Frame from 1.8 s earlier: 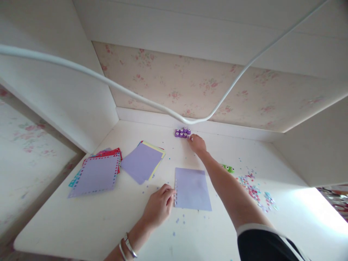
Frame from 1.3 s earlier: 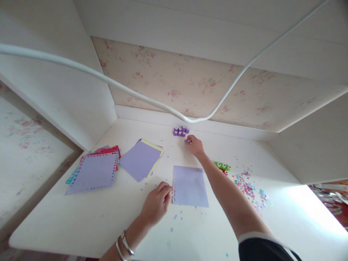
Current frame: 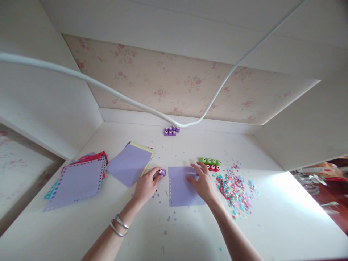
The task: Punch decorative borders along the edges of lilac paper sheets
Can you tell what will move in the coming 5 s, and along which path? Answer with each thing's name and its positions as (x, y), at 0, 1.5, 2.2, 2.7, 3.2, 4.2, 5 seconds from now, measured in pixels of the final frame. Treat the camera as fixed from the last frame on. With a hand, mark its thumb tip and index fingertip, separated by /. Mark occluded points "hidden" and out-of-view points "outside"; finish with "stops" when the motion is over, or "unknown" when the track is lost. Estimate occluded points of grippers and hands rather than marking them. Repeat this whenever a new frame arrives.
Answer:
lilac paper sheet: (186, 186) (182, 189) (179, 189) stops
left hand: (161, 175)/(163, 170) (161, 177)/(164, 170) (163, 179)/(167, 172) (162, 178)/(166, 172) (163, 179)/(166, 172) (168, 174)/(166, 177) (160, 177)/(163, 173)
right hand: (190, 176)/(191, 165) (189, 175)/(185, 171) (184, 179)/(181, 170) (177, 190)/(174, 178) stops

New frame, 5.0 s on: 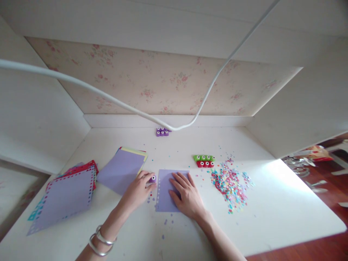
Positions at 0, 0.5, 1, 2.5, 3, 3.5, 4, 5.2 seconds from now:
lilac paper sheet: (173, 191) (173, 191) (173, 191) (173, 191) (176, 192) (174, 193) (180, 194) (174, 198)
purple craft punch: (152, 179) (160, 190) (202, 153) (210, 153) stops
purple craft punch: (166, 133) (166, 133) (166, 133) (166, 133) (161, 159) (155, 178) stops
left hand: (154, 181)/(157, 176) (159, 194)/(163, 178) (158, 198)/(162, 192) (153, 199)/(162, 192) (157, 204)/(166, 197) (149, 193)/(155, 185) (154, 181)/(157, 175) (152, 182)/(154, 175)
right hand: (173, 192)/(169, 179) (164, 191)/(157, 186) (205, 154)/(204, 154) (162, 136)/(163, 131) (164, 160)/(160, 154) (163, 178)/(158, 170) (175, 183)/(175, 172) (172, 176)/(172, 179)

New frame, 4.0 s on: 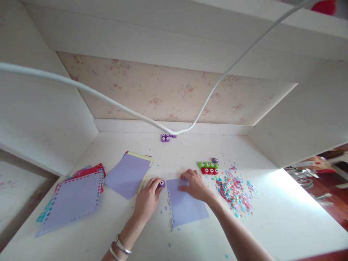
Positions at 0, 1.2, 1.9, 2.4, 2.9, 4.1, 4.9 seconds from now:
lilac paper sheet: (186, 201) (181, 204) (183, 205) (185, 203) (185, 202) (183, 203) (179, 203)
right hand: (180, 189)/(180, 179) (178, 181)/(178, 185) (178, 183)/(178, 185) (179, 182)/(178, 184) (179, 183)/(178, 184) (177, 182)/(176, 184) (177, 197)/(173, 187)

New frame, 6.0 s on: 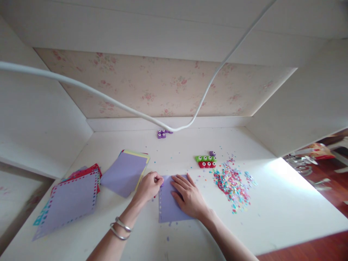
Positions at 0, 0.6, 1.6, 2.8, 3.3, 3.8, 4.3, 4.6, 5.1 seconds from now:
purple craft punch: (161, 181) (158, 183) (172, 190) hidden (208, 153) stops
purple craft punch: (164, 136) (164, 136) (164, 136) (164, 136) (163, 134) (158, 164) (156, 178) stops
left hand: (163, 178)/(162, 181) (160, 177)/(159, 182) (167, 193)/(169, 183) (159, 191)/(164, 192) (158, 191)/(162, 193) (155, 185)/(158, 187) (156, 181)/(158, 172) (156, 180)/(159, 174) (157, 181)/(159, 175)
right hand: (174, 192)/(170, 183) (175, 192)/(170, 183) (177, 186)/(173, 188) (199, 146)/(199, 144) (160, 138)/(161, 134) (159, 165)/(157, 159) (171, 184)/(171, 171) (177, 189)/(176, 178) (178, 178)/(174, 181)

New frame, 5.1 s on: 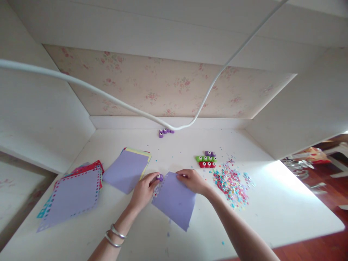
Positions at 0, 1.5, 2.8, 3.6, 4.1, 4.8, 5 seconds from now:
left hand: (158, 180)/(161, 174) (158, 179)/(162, 173) (159, 179)/(164, 173) (166, 172)/(164, 174) stops
right hand: (179, 177)/(175, 179) (173, 177)/(171, 180) (173, 197)/(169, 187) stops

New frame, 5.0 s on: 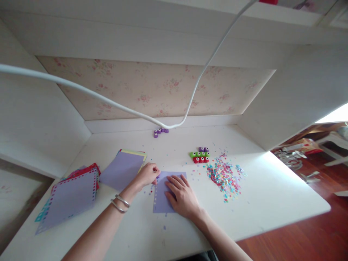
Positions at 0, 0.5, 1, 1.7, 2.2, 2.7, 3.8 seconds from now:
lilac paper sheet: (170, 191) (170, 191) (174, 188) (176, 189) (175, 189) (177, 191) (179, 189)
purple craft punch: (158, 175) (156, 175) (156, 174) (157, 176) (157, 173) (153, 172) (194, 146)
left hand: (162, 171)/(160, 175) (156, 180)/(159, 174) (160, 179)/(160, 173) (160, 180)/(163, 173) (160, 178)/(161, 172) (154, 174)/(154, 172) (166, 181)/(169, 181)
right hand: (168, 193)/(165, 184) (169, 186)/(166, 179) (164, 178)/(161, 173) (164, 180)/(159, 176) (165, 178)/(162, 169) (174, 181)/(171, 175) (198, 145)/(197, 147)

